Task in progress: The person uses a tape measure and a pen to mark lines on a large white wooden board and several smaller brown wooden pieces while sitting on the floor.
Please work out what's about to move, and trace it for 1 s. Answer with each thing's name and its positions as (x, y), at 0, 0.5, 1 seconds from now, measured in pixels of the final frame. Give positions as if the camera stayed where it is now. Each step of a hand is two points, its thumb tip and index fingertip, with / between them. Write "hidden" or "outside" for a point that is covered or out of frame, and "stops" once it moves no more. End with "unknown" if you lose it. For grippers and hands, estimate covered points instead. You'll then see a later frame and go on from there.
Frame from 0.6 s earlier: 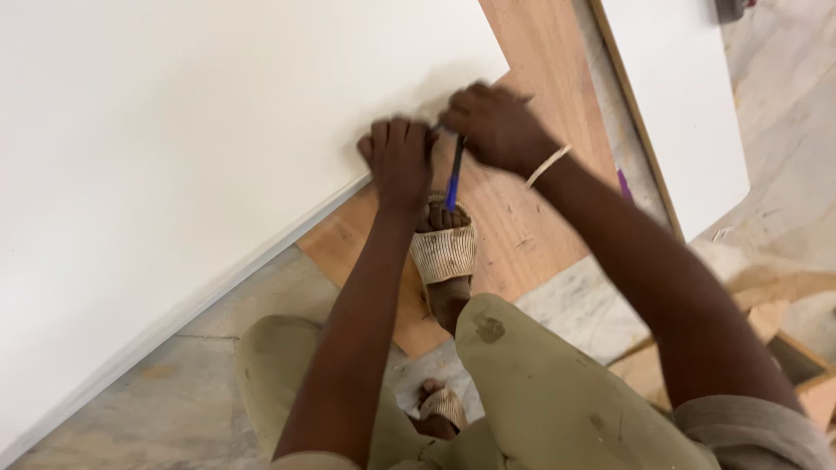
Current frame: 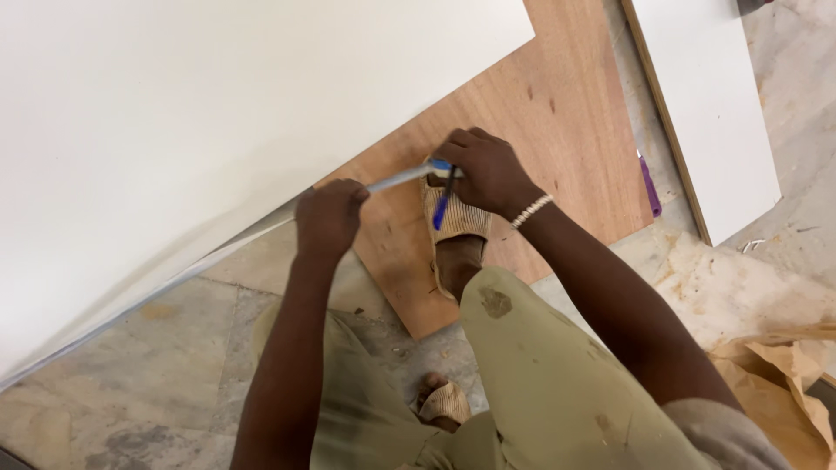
blue and silver tape measure: (443, 170) (514, 177) (485, 181)
black pen with blue cap: (444, 198) (511, 187) (492, 190)
left hand: (366, 191)/(363, 195) (417, 199)/(418, 198) (463, 186)/(462, 170)
right hand: (446, 176)/(437, 162) (510, 189)/(506, 171) (480, 196)/(477, 173)

